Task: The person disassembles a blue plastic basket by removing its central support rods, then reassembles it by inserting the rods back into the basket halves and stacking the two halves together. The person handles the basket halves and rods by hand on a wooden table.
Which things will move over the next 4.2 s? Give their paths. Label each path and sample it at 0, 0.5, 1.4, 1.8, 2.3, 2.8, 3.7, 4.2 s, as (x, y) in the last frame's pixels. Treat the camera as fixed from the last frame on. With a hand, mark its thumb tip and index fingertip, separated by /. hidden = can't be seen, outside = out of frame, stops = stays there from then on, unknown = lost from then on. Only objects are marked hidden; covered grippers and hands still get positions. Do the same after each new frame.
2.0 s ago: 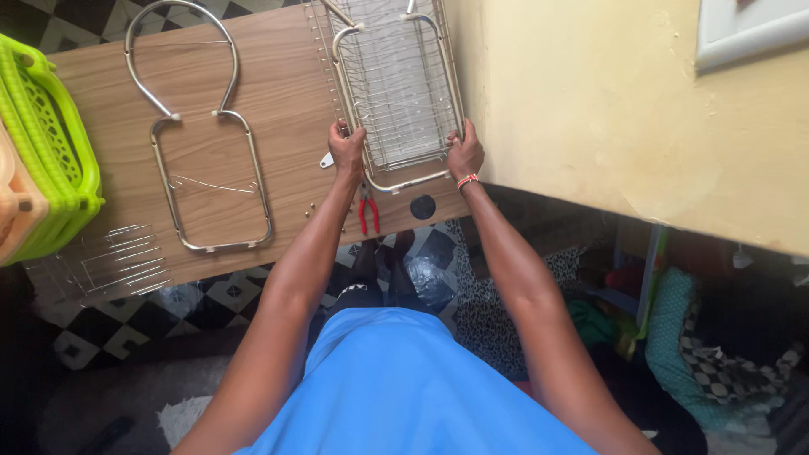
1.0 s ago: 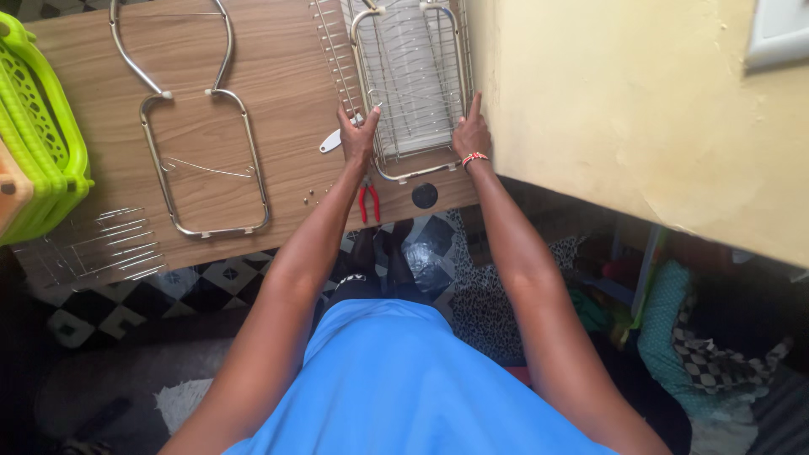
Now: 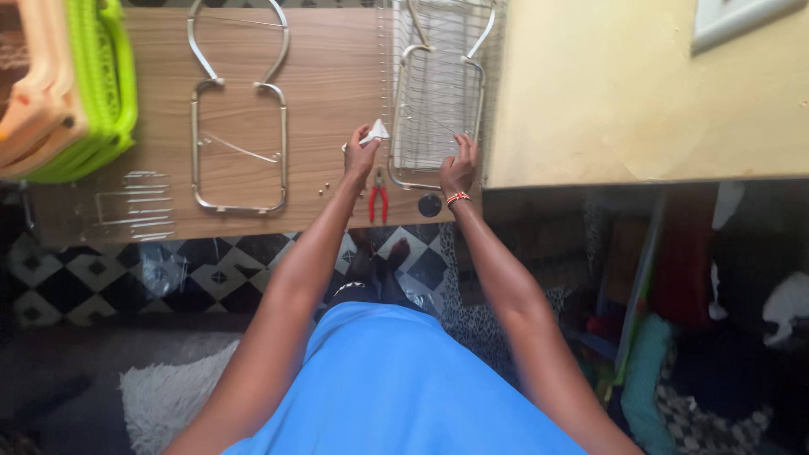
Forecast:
wire dish rack with white tray and chrome frame: (441, 91) (425, 78) (425, 78) (425, 78) (425, 78) (425, 78) (412, 77) (415, 75)
chrome rack side frame: (239, 104) (239, 104) (232, 104) (262, 62) (420, 69) (430, 67) (409, 73) (411, 68)
left hand: (379, 137)/(368, 122) (239, 152)/(236, 140) (157, 168)/(180, 175) (229, 154)/(227, 174) (359, 132)/(358, 126) (385, 132)/(368, 108) (377, 123)/(359, 108) (378, 101)/(377, 98)
right hand: (454, 156)/(457, 133) (317, 153)/(304, 139) (270, 176)/(269, 178) (325, 151)/(329, 143) (444, 155)/(450, 154) (454, 153)/(476, 143) (449, 147)/(462, 122) (455, 107)/(464, 104)

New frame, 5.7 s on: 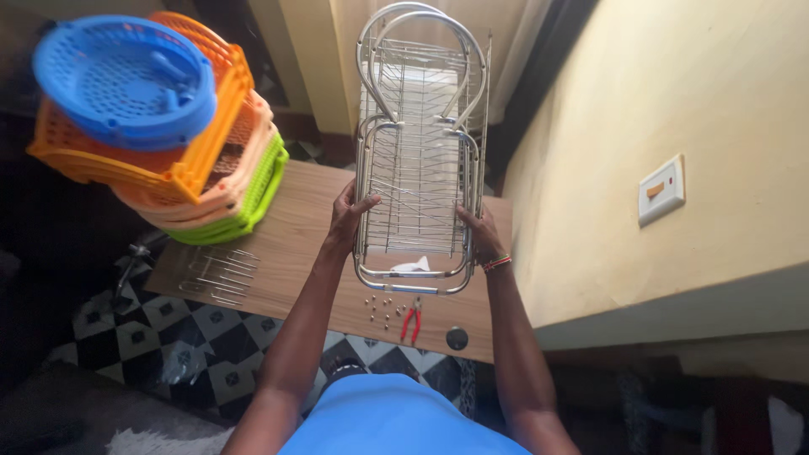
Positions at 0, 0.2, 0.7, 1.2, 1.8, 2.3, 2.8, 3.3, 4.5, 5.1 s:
wire dish rack with white tray and chrome frame: (420, 162) (390, 121) (337, 96) (324, 110) (315, 86) (318, 78) (334, 101) (341, 114) (352, 168) (328, 133)
chrome rack side frame: (420, 144) (389, 108) (320, 86) (295, 101) (284, 69) (305, 58) (328, 86) (349, 104) (337, 162) (296, 115)
left hand: (378, 197)/(373, 175) (341, 168)/(341, 152) (315, 148)/(327, 143) (327, 170)/(347, 156) (294, 137)/(301, 122) (253, 80)/(213, 53) (284, 49)/(247, 28) (320, 49)/(321, 51) (269, 148)/(281, 122) (243, 143)/(259, 120)
right hand: (457, 207)/(456, 204) (438, 177)/(438, 168) (366, 138)/(382, 87) (311, 144)/(310, 84) (349, 137)/(351, 55) (368, 137)/(364, 108) (372, 150)/(372, 128) (374, 170)/(363, 173) (354, 238)/(373, 209) (346, 211)/(350, 164)

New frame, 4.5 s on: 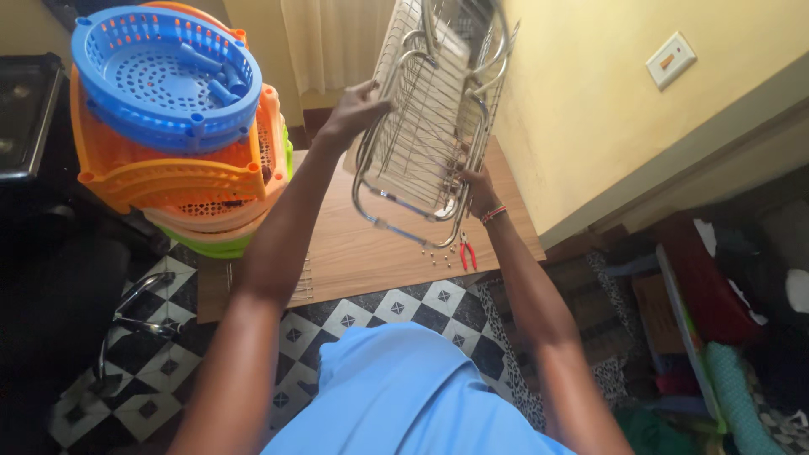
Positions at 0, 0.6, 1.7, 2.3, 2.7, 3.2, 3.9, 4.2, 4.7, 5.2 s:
wire dish rack with white tray and chrome frame: (432, 116) (418, 85) (476, 179) (498, 200) (493, 206) (497, 203) (512, 205) (512, 198) stops
chrome rack side frame: (440, 106) (413, 66) (482, 172) (501, 198) (494, 200) (500, 199) (511, 195) stops
left hand: (393, 103)/(379, 82) (360, 108)/(360, 85) (480, 176)/(468, 176) (501, 196)/(491, 197) (495, 198)/(487, 199) (499, 198)/(475, 192) (511, 190)/(479, 191) (502, 195)/(477, 187) (512, 189)/(490, 173) (506, 198)/(480, 184)
right hand: (462, 175)/(462, 148) (481, 138)/(484, 91) (552, 203)/(545, 189) (563, 212)/(559, 204) (551, 211)/(551, 205) (556, 207)/(569, 189) (549, 211)/(556, 198) (549, 213)/(555, 198) (567, 217)/(562, 203) (569, 211)/(569, 192)

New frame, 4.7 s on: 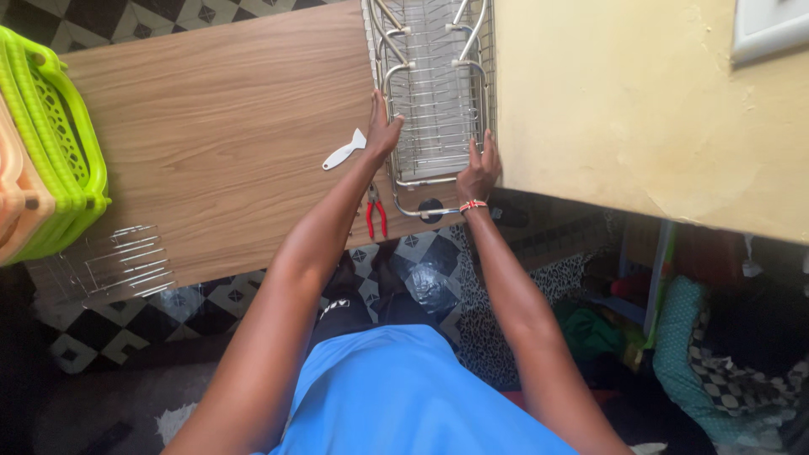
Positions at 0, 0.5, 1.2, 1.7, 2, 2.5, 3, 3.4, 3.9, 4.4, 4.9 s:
wire dish rack with white tray and chrome frame: (432, 86) (433, 85) (427, 90) (428, 83) (430, 77) (437, 42) stops
chrome rack side frame: (434, 86) (430, 85) (435, 90) (434, 84) (437, 77) (445, 46) stops
left hand: (403, 113)/(373, 83) (396, 127)/(363, 97) (405, 132)/(373, 93) (403, 120)/(359, 99) (383, 119)/(353, 100) (281, 130)/(284, 109) (111, 176)/(98, 146) outside outside outside outside
right hand: (476, 161)/(472, 139) (474, 158)/(477, 130) (464, 165)/(457, 142) (459, 168)/(458, 148) (458, 162)/(458, 139) (350, 126)/(341, 114) (111, 190)/(119, 156) outside outside outside outside

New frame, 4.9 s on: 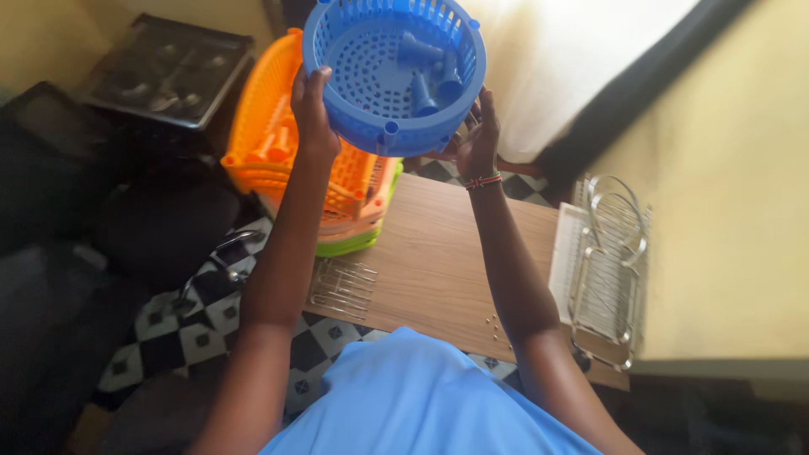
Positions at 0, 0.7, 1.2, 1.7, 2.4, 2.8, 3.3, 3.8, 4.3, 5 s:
round blue plastic baskets: (393, 71) (598, 115) (645, 64) (627, 72) (531, 162) (518, 196) (476, 240) (462, 241) stops
small blue plastic peg: hidden hidden hidden hidden hidden hidden hidden hidden (459, 244) (509, 244)
left hand: (323, 72)/(325, 54) (516, 88)/(512, 93) (528, 9)/(527, 21) (537, 17)/(529, 21) (490, 185)/(455, 164) (466, 236)/(461, 216) (436, 240)/(429, 234) (431, 239)/(419, 232) (428, 249)/(417, 227) (430, 253)/(419, 252)
right hand: (491, 97)/(479, 83) (659, 171)/(681, 144) outside (790, 63)/(734, 57) (588, 162)/(571, 153) (573, 191)/(571, 174) (515, 249)/(515, 233) (493, 259)/(500, 247) (454, 244)/(457, 238) (504, 241)/(507, 237)

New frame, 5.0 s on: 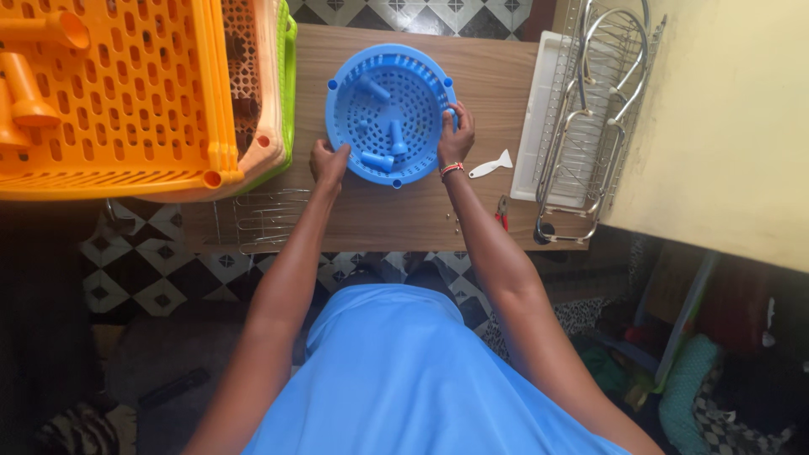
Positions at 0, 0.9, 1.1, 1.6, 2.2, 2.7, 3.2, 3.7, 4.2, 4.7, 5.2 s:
round blue plastic baskets: (391, 114) (398, 133) (404, 135) (394, 129) (385, 120) (386, 118) (393, 123) (379, 110) (378, 113) (387, 122) (386, 119)
small blue plastic peg: (453, 115) (478, 129) (479, 132) (456, 130) hidden hidden (467, 78) hidden hidden hidden hidden
left hand: (348, 148)/(334, 146) (361, 173)/(361, 157) (362, 169)/(356, 163) (359, 162)/(352, 159) (321, 156)/(325, 154) (350, 158)/(346, 160) (348, 156)/(344, 154) (339, 160)/(338, 158) (346, 162)/(337, 157) (344, 156)/(339, 147) (354, 165)/(332, 145)
right hand: (445, 111)/(449, 104) (472, 129)/(478, 118) (475, 131)/(481, 118) (451, 130)/(452, 122) (353, 130)/(342, 119) (353, 123)/(351, 106) (460, 82)/(465, 71) (439, 123)/(433, 124) (437, 121)/(437, 102) (428, 144)/(435, 123) (391, 137)/(397, 127)

